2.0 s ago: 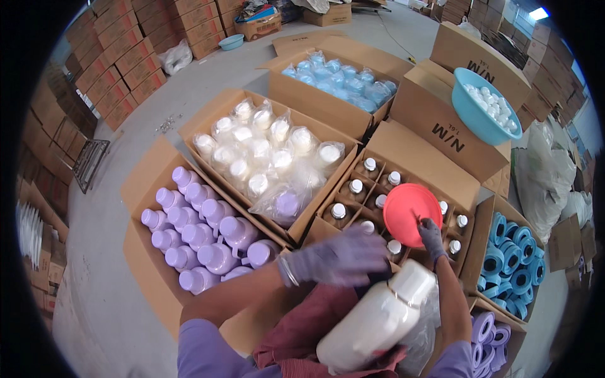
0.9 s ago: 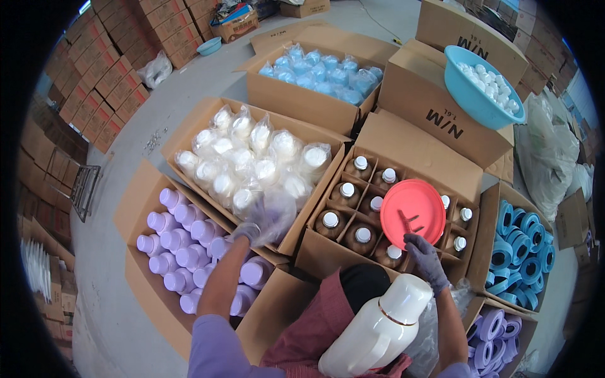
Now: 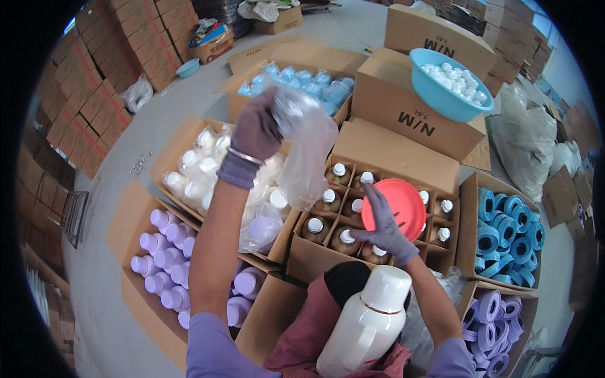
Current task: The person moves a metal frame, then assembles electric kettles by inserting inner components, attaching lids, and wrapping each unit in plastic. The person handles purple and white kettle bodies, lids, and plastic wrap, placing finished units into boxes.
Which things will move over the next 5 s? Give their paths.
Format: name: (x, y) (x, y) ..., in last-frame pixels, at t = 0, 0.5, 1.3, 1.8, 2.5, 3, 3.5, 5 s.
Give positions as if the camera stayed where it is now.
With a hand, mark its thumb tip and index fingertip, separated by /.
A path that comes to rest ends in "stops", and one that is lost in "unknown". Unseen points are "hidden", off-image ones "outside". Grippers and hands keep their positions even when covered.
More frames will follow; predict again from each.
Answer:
white kettle: (365, 324) (365, 324) (354, 331) (192, 329) (214, 341) (214, 341) hidden hidden
clear plastic bag: (304, 146) (360, 205) (365, 331) (181, 336) (210, 341) stops
purple kettle body: (237, 311) (237, 311) (237, 311) (237, 311) (236, 313) (234, 313) (372, 332) (375, 346)
purple cup lid: (234, 314) (234, 314) (234, 314) (234, 314) (234, 313) (175, 338) (341, 229) (388, 217)
left hand: (275, 111)/(280, 97) (343, 232)/(336, 216) (330, 342)/(327, 314) (185, 345)/(181, 334) (233, 312)/(233, 294) (198, 347)/(162, 310) (336, 229)/(332, 209) (342, 280)/(343, 236)
right hand: (352, 234)/(365, 190) (375, 222)/(380, 217) outside (276, 355)/(268, 347) (431, 313)/(430, 307) (347, 285)/(341, 250) (398, 331)/(396, 309) (398, 359)/(413, 334)

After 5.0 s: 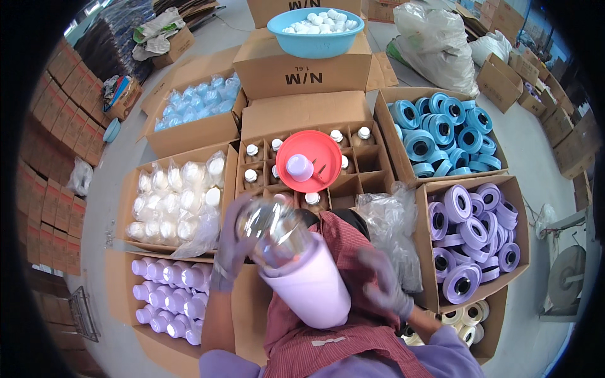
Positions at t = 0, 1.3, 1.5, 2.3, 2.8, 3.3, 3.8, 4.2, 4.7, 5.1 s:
purple kettle body: (310, 282) (274, 255) (305, 269) (332, 286) (312, 286) (312, 286) (308, 292) (309, 289) (344, 310) (337, 277)
silver glass liner: (274, 234) (339, 262) (334, 262) (311, 261) (308, 263) (308, 263) hidden hidden hidden hidden
purple base ring: (462, 283) (462, 283) (462, 283) (454, 251) (305, 173) (286, 189) (295, 258) (297, 261) (388, 301) (394, 276)
left hand: (252, 233)/(245, 198) (283, 249)/(280, 232) (290, 244)/(291, 228) (336, 221)/(336, 197) (319, 202)/(299, 171) (309, 225)/(284, 179) (296, 283)/(299, 248) (297, 249)/(302, 239) (313, 309)/(315, 296) (310, 270)/(315, 258)
right hand: (364, 290)/(361, 258) (315, 285)/(334, 238) (349, 310)/(348, 288) (465, 239)/(467, 235) (326, 190)/(322, 165) (304, 200)/(298, 185) (319, 231)/(306, 231) (334, 281)/(313, 265) (387, 284)/(388, 271) (400, 231)/(382, 227)

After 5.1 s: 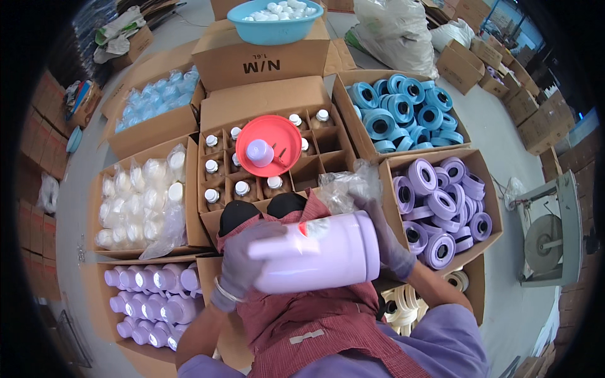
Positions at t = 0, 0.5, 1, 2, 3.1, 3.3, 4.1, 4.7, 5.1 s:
purple kettle body: (310, 253) (310, 237) (295, 228) (202, 146) (226, 243) (229, 248) (296, 266) stops
purple cup lid: (259, 152) (259, 152) (259, 152) (260, 170) hidden hidden (271, 219) stops
purple base ring: (369, 246) (365, 221) (345, 204) (155, 125) (236, 217) (247, 232) hidden hidden hidden
pronged metal key tool: (280, 156) (280, 156) (280, 156) (280, 156) (251, 215) (276, 239) (288, 146) (272, 157) (272, 157)
clear plastic bag: (176, 162) (176, 162) (176, 162) (176, 162) (176, 162) (176, 162) (176, 162) (177, 172) (134, 135)
left hand: (281, 249)/(284, 236) (281, 251)/(286, 232) (251, 220)/(256, 210) (217, 179)/(210, 169) (186, 234)/(194, 232) (191, 230)/(199, 229) (261, 245)/(264, 225) (181, 172)/(176, 177) (99, 139)/(89, 124)
right hand: (368, 202)/(350, 201) (359, 178)/(330, 184) (334, 179)/(321, 172) (258, 165)/(259, 156) (263, 214)/(248, 207) (275, 229)/(259, 224) (295, 151)/(296, 146) (280, 181)/(278, 169) (225, 173)/(220, 130)

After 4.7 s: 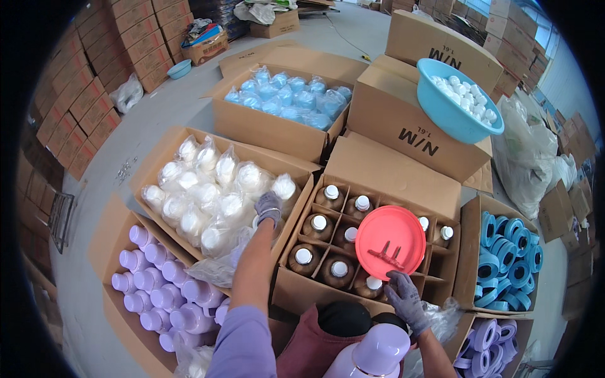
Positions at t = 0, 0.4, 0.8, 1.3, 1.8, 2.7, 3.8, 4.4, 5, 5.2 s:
purple kettle body: (367, 365) (367, 365) (367, 365) (367, 365) (367, 364) (170, 279) (176, 239) (266, 211) (271, 218) (271, 218)
purple cup lid: (383, 347) (383, 347) (383, 347) (383, 347) (371, 337) hidden hidden (246, 190) hidden hidden
clear plastic bag: (283, 191) (281, 155) (326, 220) (347, 318) (378, 356) (165, 288) (177, 240) (266, 209) (267, 212) (267, 213)
white kettle body: (271, 226) (271, 226) (271, 226) (271, 226) (271, 226) (271, 226) (279, 230) (372, 178) (368, 285) (371, 298)
white cup lid: (273, 222) (273, 222) (273, 222) (273, 222) (273, 222) (273, 222) (279, 226) (406, 139) (431, 343) (433, 353)
plastic wrap around a purple kettle: (219, 267) (219, 267) (219, 267) (219, 267) (219, 267) (251, 264) (250, 254) stops
left hand: (287, 193)/(277, 193) (226, 123)/(221, 87) (362, 252)/(351, 226) outside/(310, 376) outside/(334, 377) (179, 323)/(178, 312) (180, 280)/(186, 273) (248, 229)/(248, 227) (305, 245)/(315, 241) (319, 239)/(330, 242)
right hand: (389, 288)/(393, 275) (350, 257)/(379, 216) (362, 232)/(370, 227) (404, 315)/(417, 304) outside (243, 252)/(249, 247) (280, 208)/(280, 206) (405, 196)/(402, 187) (420, 339)/(447, 296) (408, 361)/(437, 346)

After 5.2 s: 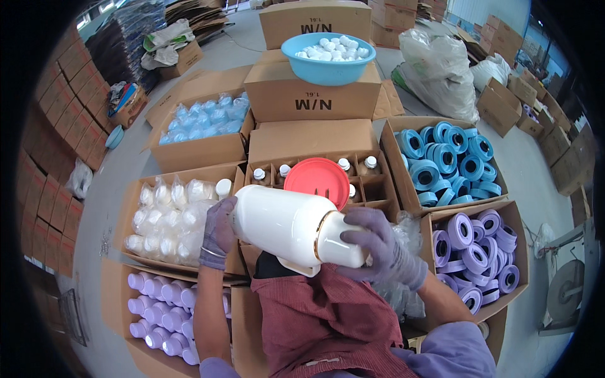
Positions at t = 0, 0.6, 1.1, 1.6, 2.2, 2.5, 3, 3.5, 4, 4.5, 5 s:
white kettle body: (282, 224) (315, 266) (329, 299) (329, 299) (282, 318) (274, 305) (279, 289) (315, 305) (298, 306) (325, 307) (325, 307)
white cup lid: (342, 240) (315, 201) stops
silver glass liner: hidden hidden (345, 196) (329, 196) (306, 270) (294, 306) (318, 273) hidden hidden hidden (322, 287)
cream base ring: hidden hidden hidden hidden hidden hidden hidden hidden (420, 363) (426, 309) (325, 212)
left hand: (233, 202)/(246, 203) (288, 258)/(296, 257) (299, 235)/(313, 239) (287, 173)/(317, 170) (268, 315)/(260, 297) (285, 309)/(281, 284) (263, 295)/(264, 277) (314, 276)/(307, 270) (299, 271)/(302, 264) (380, 333)/(406, 291) (324, 244)/(309, 214)
right hand: (343, 264)/(343, 234) (337, 193)/(339, 179) (348, 198)/(345, 187) (353, 242)/(350, 213) (328, 337)/(321, 297) (296, 331)/(271, 295) (306, 291)/(307, 253) (398, 313)/(402, 297) (410, 345)/(431, 339) (451, 316)/(433, 307) (343, 247)/(358, 211)

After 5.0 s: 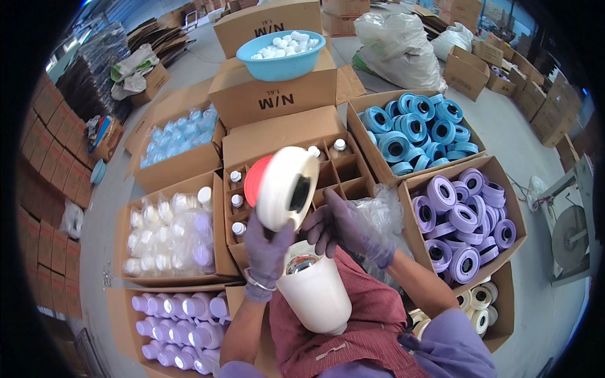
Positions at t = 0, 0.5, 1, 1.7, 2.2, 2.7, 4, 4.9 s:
white kettle body: (314, 290) (314, 290) (316, 294) (333, 301) (348, 306) (319, 264) (307, 248) (240, 245)
cream base ring: (288, 189) (289, 207) (300, 263) (343, 273) (388, 282) (380, 252) (346, 222) (239, 198)
left hand: (292, 219)/(274, 194) (287, 240)/(277, 205) (306, 293)/(297, 259) (325, 269)/(325, 252) (310, 293)/(315, 288) (298, 281)/(308, 270) (265, 256)/(267, 242) (208, 258)/(218, 248)
right hand: (312, 220)/(318, 182) (306, 197)/(304, 220) (307, 240)/(296, 242) (355, 315)/(333, 292) (385, 273)/(370, 255) (373, 212)/(348, 230) (333, 196)/(317, 195) (261, 171)/(258, 161)

